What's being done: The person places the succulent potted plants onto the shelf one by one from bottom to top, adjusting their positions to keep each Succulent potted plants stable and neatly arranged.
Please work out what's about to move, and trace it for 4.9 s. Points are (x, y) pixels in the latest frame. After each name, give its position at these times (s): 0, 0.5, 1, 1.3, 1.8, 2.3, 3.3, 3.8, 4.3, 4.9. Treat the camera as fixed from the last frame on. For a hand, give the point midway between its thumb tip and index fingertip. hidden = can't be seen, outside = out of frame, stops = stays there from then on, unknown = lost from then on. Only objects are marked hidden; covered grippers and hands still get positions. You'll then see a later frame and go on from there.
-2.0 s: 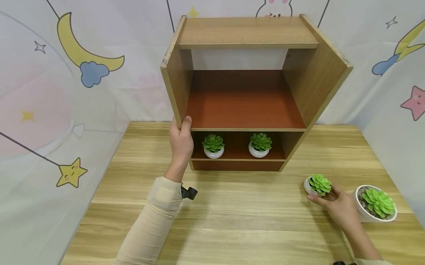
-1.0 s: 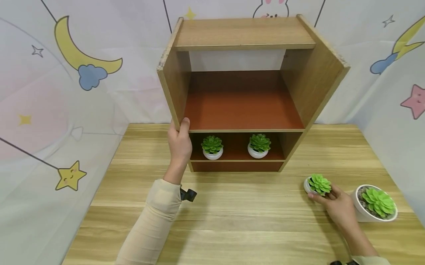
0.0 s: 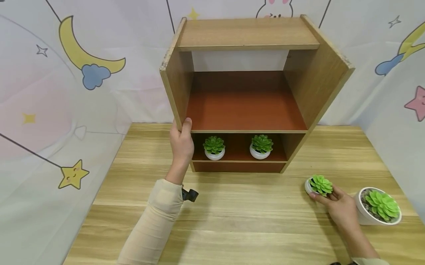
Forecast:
small succulent in round white pot: (319, 186) (319, 184) (321, 181) (323, 179) (324, 176) (320, 174) (313, 170) (303, 169) (287, 166) (264, 162)
right hand: (312, 185) (312, 183) (314, 181) (316, 179) (317, 176) (313, 174) (305, 170) (295, 170) (280, 169) (259, 164)

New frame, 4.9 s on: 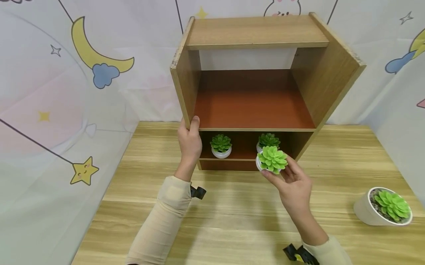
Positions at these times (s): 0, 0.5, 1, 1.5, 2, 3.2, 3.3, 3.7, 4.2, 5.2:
small succulent in round white pot: (271, 160) (266, 158) (261, 154) (260, 145) (256, 136) (244, 120) (242, 119) (235, 115) (228, 111) (225, 110)
right hand: (266, 162) (261, 160) (257, 157) (252, 147) (248, 139) (236, 122) (236, 121) (229, 116) (224, 113) (221, 112)

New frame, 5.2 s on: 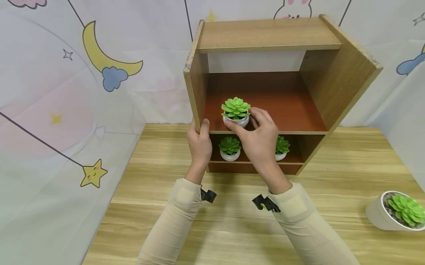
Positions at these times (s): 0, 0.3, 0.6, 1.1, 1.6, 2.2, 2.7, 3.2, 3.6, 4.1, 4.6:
right hand: (231, 115) (229, 114) (228, 114) (228, 114) (229, 113) (234, 112) (237, 113) (237, 118) (241, 122) (253, 126) (265, 128)

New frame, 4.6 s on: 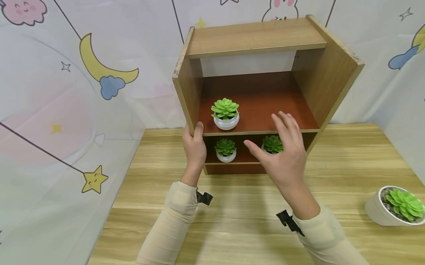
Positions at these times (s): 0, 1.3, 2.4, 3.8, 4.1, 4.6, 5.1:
right hand: (255, 128) (289, 141) (325, 165) (360, 187) (365, 189) (378, 195) (400, 198)

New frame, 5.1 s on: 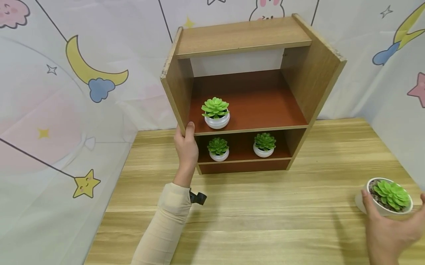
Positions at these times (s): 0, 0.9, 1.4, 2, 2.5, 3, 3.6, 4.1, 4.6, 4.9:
right hand: (386, 188) (381, 194) (375, 194) (374, 194) (372, 194) (373, 195) (372, 195) stops

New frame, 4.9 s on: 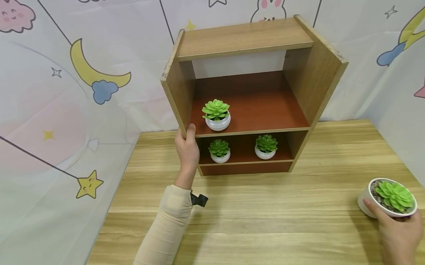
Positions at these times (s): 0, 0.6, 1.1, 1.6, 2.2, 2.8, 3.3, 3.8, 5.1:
succulent in tall white pot with pebbles: (389, 198) (390, 196) (387, 194) (383, 190) (379, 188) (375, 187) (364, 185) (353, 182) (336, 178)
right hand: (374, 196) (375, 195) (372, 193) (368, 190) (365, 187) (362, 187) (351, 186) (341, 184) (326, 180)

